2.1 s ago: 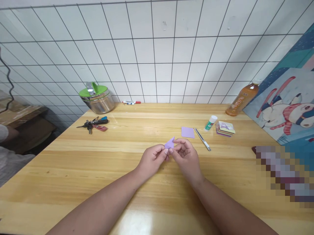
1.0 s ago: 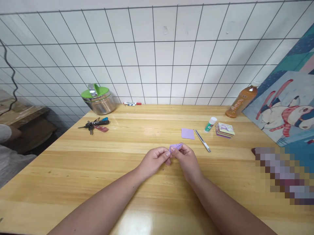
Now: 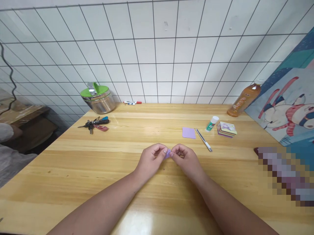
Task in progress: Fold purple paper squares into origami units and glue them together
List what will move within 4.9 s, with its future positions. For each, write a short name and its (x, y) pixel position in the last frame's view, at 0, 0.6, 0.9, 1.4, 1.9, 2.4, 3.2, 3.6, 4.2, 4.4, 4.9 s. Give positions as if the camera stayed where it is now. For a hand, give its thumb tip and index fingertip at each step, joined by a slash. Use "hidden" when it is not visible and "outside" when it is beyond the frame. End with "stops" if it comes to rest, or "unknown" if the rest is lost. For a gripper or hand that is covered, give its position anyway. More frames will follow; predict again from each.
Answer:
folded purple origami paper: (168, 154) (168, 156) (168, 156) (171, 156) (170, 159) (172, 159) (166, 158) (168, 153) (169, 157) stops
left hand: (167, 149)/(169, 154) (169, 150)/(170, 155) (171, 151)/(170, 155) (173, 155)/(172, 163) (171, 153)/(169, 160) (170, 151)/(171, 157) (167, 151)/(167, 155) (169, 151)/(169, 153) (172, 154)/(173, 156) (170, 155)/(172, 157) (167, 156)/(171, 153)
right hand: (169, 152)/(172, 156) (169, 153)/(174, 156) (170, 152)/(173, 154) (172, 149)/(174, 154) (172, 150)/(176, 157) (173, 150)/(178, 156) (168, 155)/(169, 159) (171, 155)/(169, 147) (173, 151)/(175, 151) (171, 154)/(172, 152) (174, 155)/(170, 149)

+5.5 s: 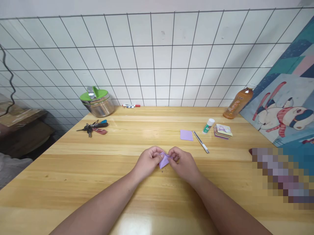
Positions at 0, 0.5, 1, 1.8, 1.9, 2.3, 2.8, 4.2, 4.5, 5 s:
folded purple origami paper: (164, 161) (164, 159) (164, 159) (164, 158) (164, 158) (165, 159) (166, 160) (166, 156) stops
left hand: (167, 155)/(165, 154) (166, 154)/(164, 152) (166, 155)/(164, 153) (167, 155)/(164, 153) (166, 155)/(164, 153) (166, 155)/(165, 153) (167, 155)/(165, 154) (170, 161)/(167, 151) (171, 159)/(167, 149) (170, 158)/(166, 149)
right hand: (171, 158)/(169, 157) (172, 161)/(167, 149) (170, 161)/(165, 156) (169, 160)/(166, 149) (168, 161)/(167, 148) (169, 156)/(168, 155) (171, 159)/(168, 153) (170, 159)/(169, 158) (169, 157)/(170, 156) (168, 157)/(168, 151)

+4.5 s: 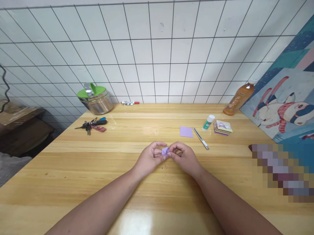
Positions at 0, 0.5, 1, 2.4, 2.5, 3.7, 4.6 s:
left hand: (170, 155)/(166, 146) (170, 154)/(165, 146) (169, 153)/(165, 145) (170, 152)/(167, 148) (169, 152)/(166, 147) (168, 152)/(164, 153) (162, 147)/(160, 150)
right hand: (168, 153)/(169, 153) (168, 154)/(168, 148) (168, 152)/(169, 146) (168, 151)/(170, 152) (168, 149)/(170, 151) (168, 149)/(168, 147) (165, 152)/(164, 155)

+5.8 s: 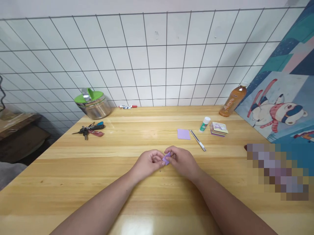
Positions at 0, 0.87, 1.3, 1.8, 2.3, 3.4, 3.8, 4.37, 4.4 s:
folded purple origami paper: (167, 159) (164, 156) (164, 158) (164, 156) (162, 154) stops
left hand: (168, 161)/(165, 160) (165, 158)/(161, 160) (162, 160)/(162, 162) (165, 158)/(164, 157) stops

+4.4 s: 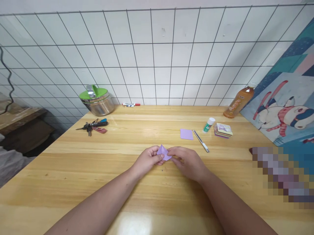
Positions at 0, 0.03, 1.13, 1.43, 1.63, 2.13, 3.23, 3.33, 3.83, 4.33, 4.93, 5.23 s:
left hand: (168, 155)/(167, 154) (168, 155)/(167, 154) (169, 155)/(170, 154) (169, 156)/(169, 153) (169, 154)/(169, 152) (167, 151)/(167, 152) (165, 150)/(168, 152) (166, 151)/(168, 153) (170, 159)/(168, 154) (170, 157)/(166, 148) (169, 156)/(166, 152) (169, 157)/(166, 153)
right hand: (173, 159)/(166, 156) (173, 159)/(166, 157) (172, 155)/(170, 148) (170, 155)/(169, 146) (169, 153)/(168, 152) (171, 152)/(166, 150) (173, 150)/(168, 148) (172, 151)/(169, 146) (169, 155)/(170, 157) (169, 154)/(170, 155) (170, 154)/(169, 151) (171, 155)/(168, 154)

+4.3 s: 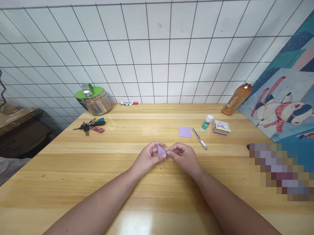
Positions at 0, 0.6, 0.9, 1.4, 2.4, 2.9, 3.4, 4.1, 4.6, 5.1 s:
folded purple origami paper: (162, 151) (162, 151) (162, 151) (161, 152) (162, 151) (165, 153) (164, 156) (163, 156) (168, 154) (168, 153)
left hand: (168, 156)/(165, 146) (168, 155)/(165, 151) (167, 156)/(165, 151) (167, 156)/(164, 149) (165, 151)/(160, 149) (164, 153)/(167, 153) (164, 153)/(166, 156) (164, 150)/(163, 155) (167, 154)/(167, 159) (166, 156)/(163, 164)

